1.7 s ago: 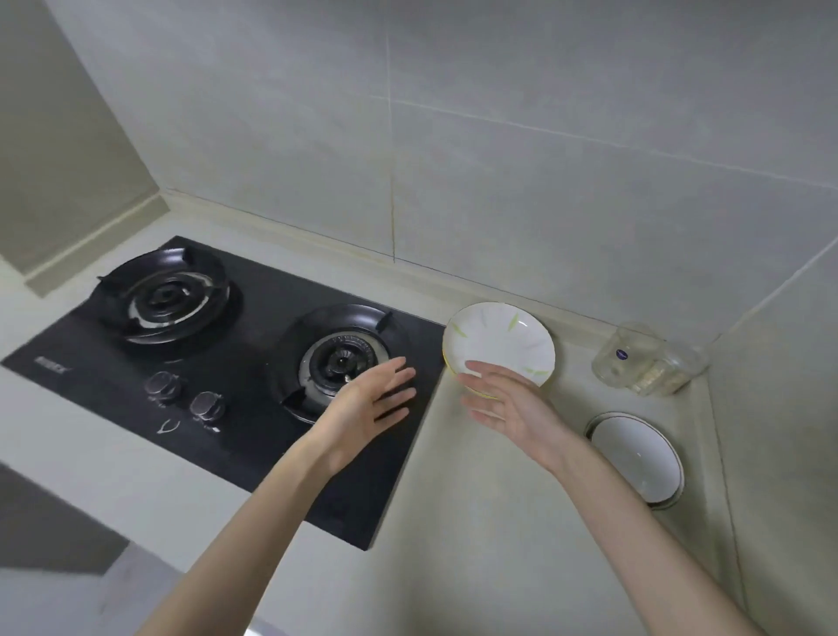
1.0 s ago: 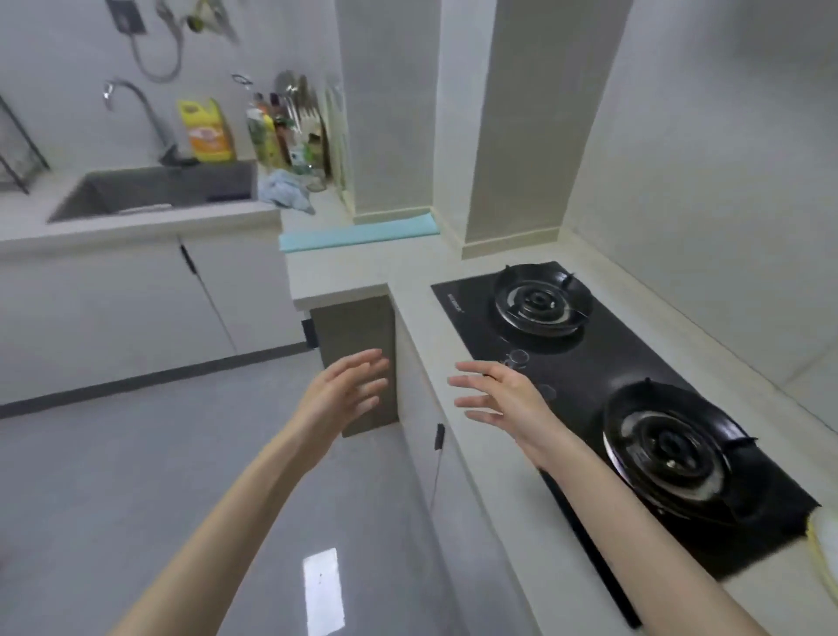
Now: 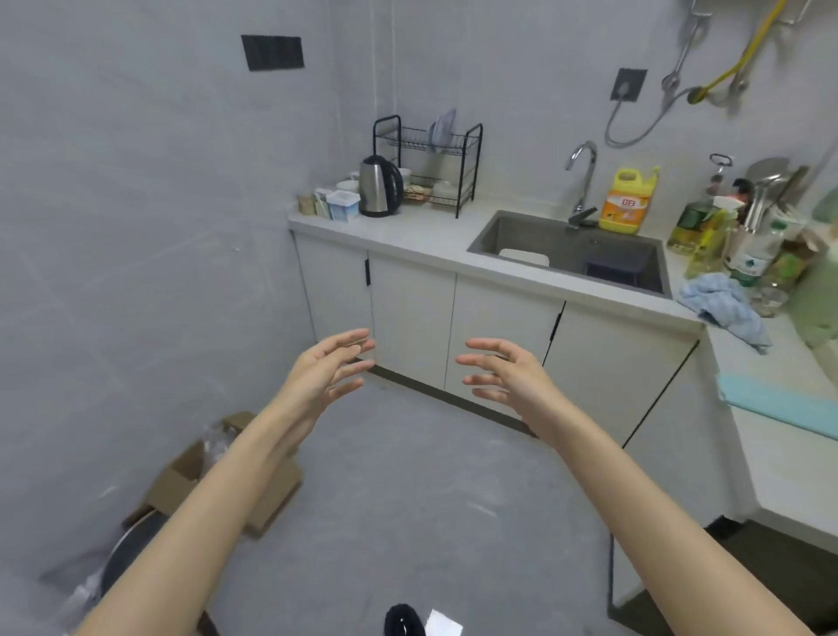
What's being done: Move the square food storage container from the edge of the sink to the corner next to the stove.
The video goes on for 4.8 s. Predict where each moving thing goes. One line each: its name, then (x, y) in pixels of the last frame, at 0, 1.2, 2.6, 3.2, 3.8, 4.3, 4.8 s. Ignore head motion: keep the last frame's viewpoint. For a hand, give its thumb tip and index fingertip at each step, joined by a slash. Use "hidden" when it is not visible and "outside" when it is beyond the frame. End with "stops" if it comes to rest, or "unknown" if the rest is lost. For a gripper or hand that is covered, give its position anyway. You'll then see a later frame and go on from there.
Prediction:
square food container with white lid: (343, 205) (343, 205) (350, 203) (355, 200) (401, 188) (467, 222) (543, 298)
left hand: (358, 346)/(368, 332) (291, 186)/(294, 183) (334, 194)/(338, 197) (342, 190)/(346, 194) (390, 175)/(397, 178) (458, 206)/(466, 211) (536, 270)/(550, 276)
right hand: (470, 359)/(466, 345) (339, 185)/(339, 184) (358, 198)/(359, 207) (362, 195)/(361, 201) (406, 188)/(406, 194) (466, 225)/(468, 230) (530, 304)/(541, 313)

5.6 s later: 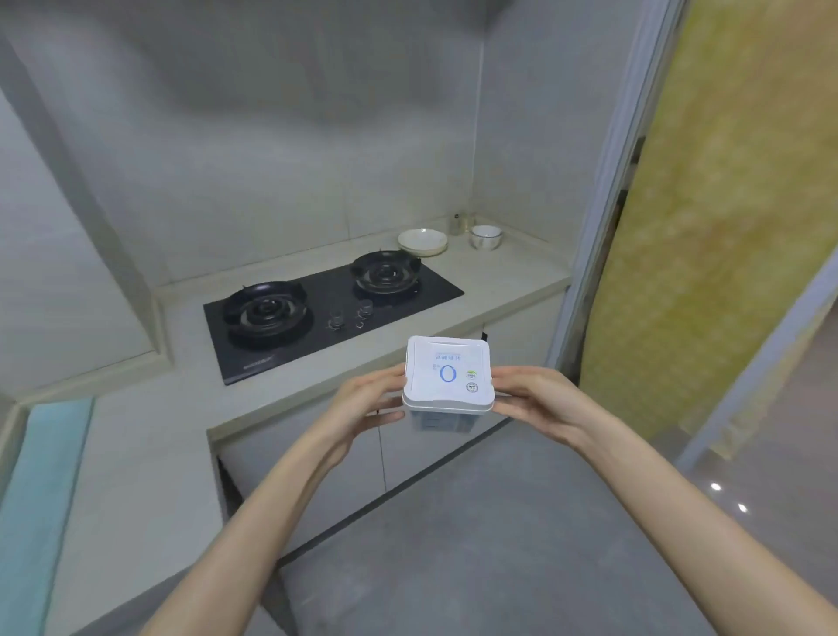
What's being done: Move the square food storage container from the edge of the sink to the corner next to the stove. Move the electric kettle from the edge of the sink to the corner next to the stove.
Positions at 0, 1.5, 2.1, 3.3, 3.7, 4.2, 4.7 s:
square food container with white lid: (448, 380) (469, 238) (449, 233) (465, 209) hidden hidden hidden
left hand: (410, 379)/(421, 363) (453, 248)/(460, 238) (444, 246)/(446, 237) (433, 232)/(425, 232) (454, 311)/(444, 308) outside unknown
right hand: (487, 384)/(473, 377) (483, 239)/(478, 240) (459, 239)/(456, 237) (433, 226)/(425, 227) (439, 293)/(433, 298) (510, 518)/(503, 547) unknown

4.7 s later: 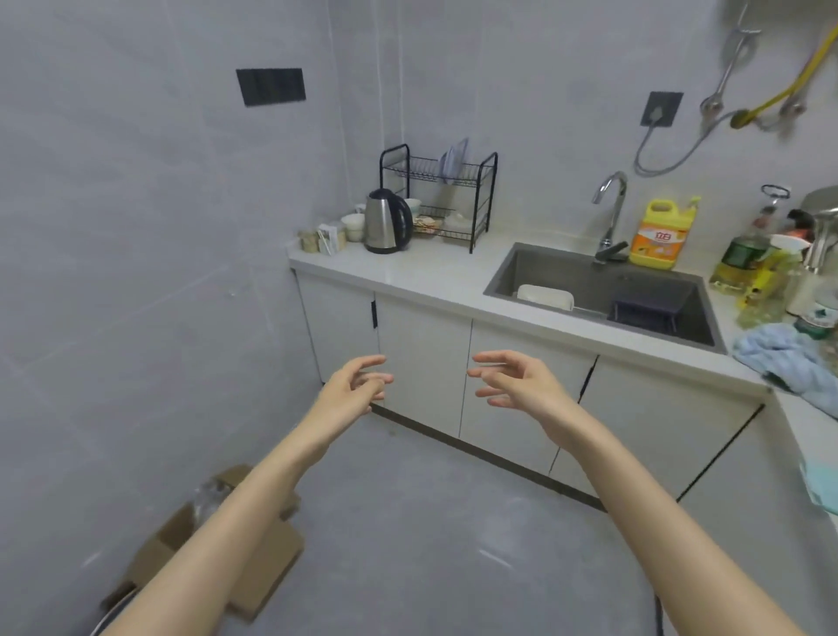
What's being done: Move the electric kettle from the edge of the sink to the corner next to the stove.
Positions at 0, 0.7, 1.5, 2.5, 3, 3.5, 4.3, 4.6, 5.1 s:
steel electric kettle with black handle: (386, 222) (386, 222) (386, 222) (382, 207) (396, 193) (447, 199) (550, 290) (631, 383) outside
left hand: (376, 378)/(387, 356) (335, 238)/(338, 228) (362, 203)/(355, 195) (371, 200)/(368, 183) (384, 186)/(388, 167) (436, 191)/(451, 167) (546, 279)/(599, 245) (633, 371)/(729, 342) outside
right hand: (485, 372)/(474, 361) (394, 238)/(388, 230) (396, 205)/(399, 191) (388, 191)/(390, 179) (399, 179)/(404, 163) (446, 187)/(456, 170) (546, 284)/(572, 261) (627, 391)/(675, 377) unknown

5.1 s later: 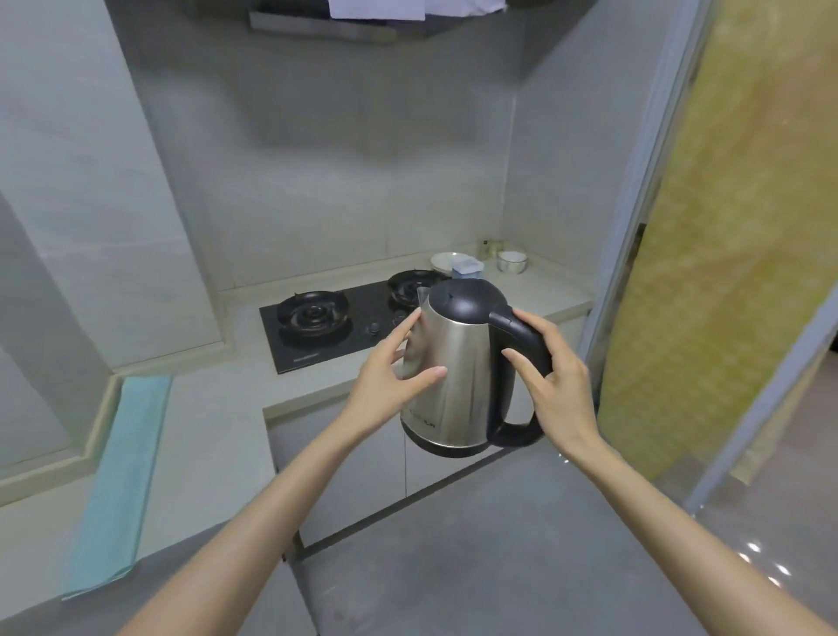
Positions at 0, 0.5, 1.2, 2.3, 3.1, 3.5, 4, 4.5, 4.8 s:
steel electric kettle with black handle: (461, 368) (523, 282) (545, 251) (546, 247) (549, 249) (541, 256) (541, 256) hidden hidden
left hand: (447, 369)/(419, 307) (514, 282)/(498, 243) (537, 253)/(526, 232) (538, 252)/(530, 239) (537, 251)/(535, 240) (509, 237)/(508, 228) (466, 261)/(459, 253) (440, 344)/(423, 333) (447, 471)/(413, 467)
right hand: (507, 350)/(512, 312) (552, 271)/(557, 248) (565, 243)/(566, 228) (561, 241)/(561, 228) (564, 244)/(563, 235) (536, 223)/(533, 219) (476, 252)/(470, 248) (427, 321)/(415, 320) (401, 424)/(385, 429)

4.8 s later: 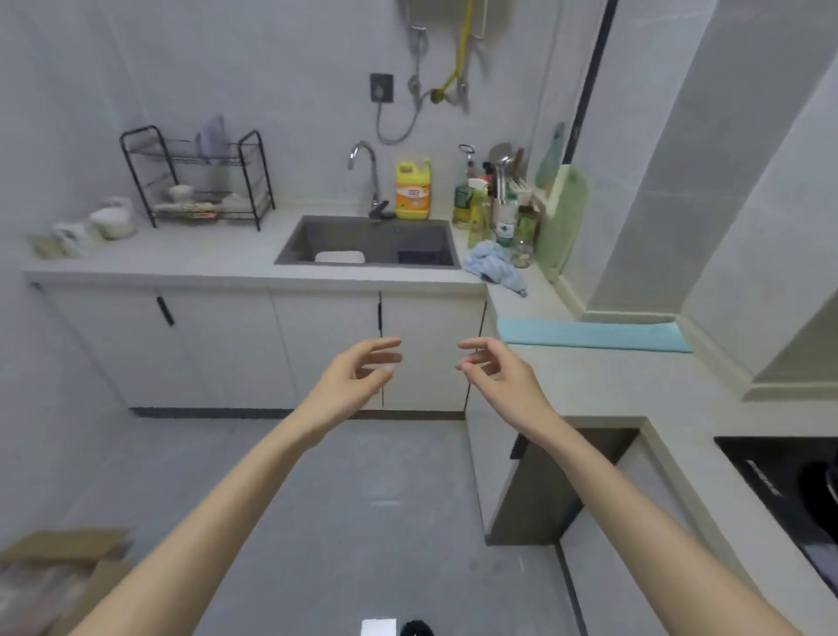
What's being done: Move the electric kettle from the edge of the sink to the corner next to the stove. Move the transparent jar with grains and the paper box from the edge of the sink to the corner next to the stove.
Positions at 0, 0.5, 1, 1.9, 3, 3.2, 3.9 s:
transparent jar with grains: hidden (85, 236) (85, 236) (85, 236) (92, 231) (95, 221) (132, 193)
small white paper carton: (72, 239) (72, 239) (72, 239) (72, 239) (66, 232) (63, 225) (96, 194)
left hand: (393, 364)/(403, 337) (201, 268)/(206, 251) (66, 240)/(68, 226) (24, 214)/(19, 205) (71, 227)/(56, 221) (67, 221)/(51, 212) (90, 194)/(85, 177)
right hand: (462, 363)/(458, 347) (261, 259)/(255, 251) (131, 224)/(125, 219) (70, 196)/(64, 191) (80, 225)/(72, 211) (80, 216)/(76, 200) (107, 185)/(119, 166)

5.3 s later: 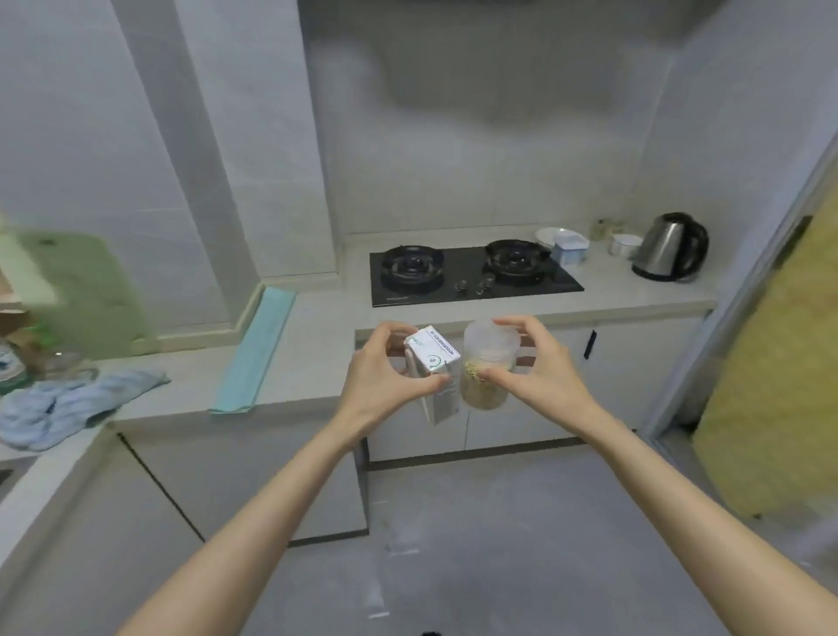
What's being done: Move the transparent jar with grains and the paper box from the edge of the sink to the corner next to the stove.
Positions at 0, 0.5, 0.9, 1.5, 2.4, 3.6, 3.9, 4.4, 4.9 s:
transparent jar with grains: (488, 365) (584, 252) (644, 222) (670, 212) (607, 205) (587, 211) (594, 203) (609, 186) hidden
small white paper carton: (435, 372) (548, 258) (610, 230) (623, 218) (580, 198) (568, 218) (568, 220) (568, 220) hidden
left hand: (446, 380)/(418, 335) (555, 260)/(544, 230) (615, 232)/(605, 208) (631, 217)/(617, 199) (586, 199)/(577, 190) (573, 215)/(558, 212) (565, 198)/(559, 194) (543, 186)/(537, 178) (521, 224)/(510, 215)
right hand: (476, 370)/(491, 321) (577, 256)/(596, 224) (635, 225)/(655, 201) (662, 217)/(674, 200) (603, 211)/(607, 201) (586, 215)/(582, 210) (582, 200)/(579, 193) (553, 191)/(546, 184) (523, 219)/(512, 212)

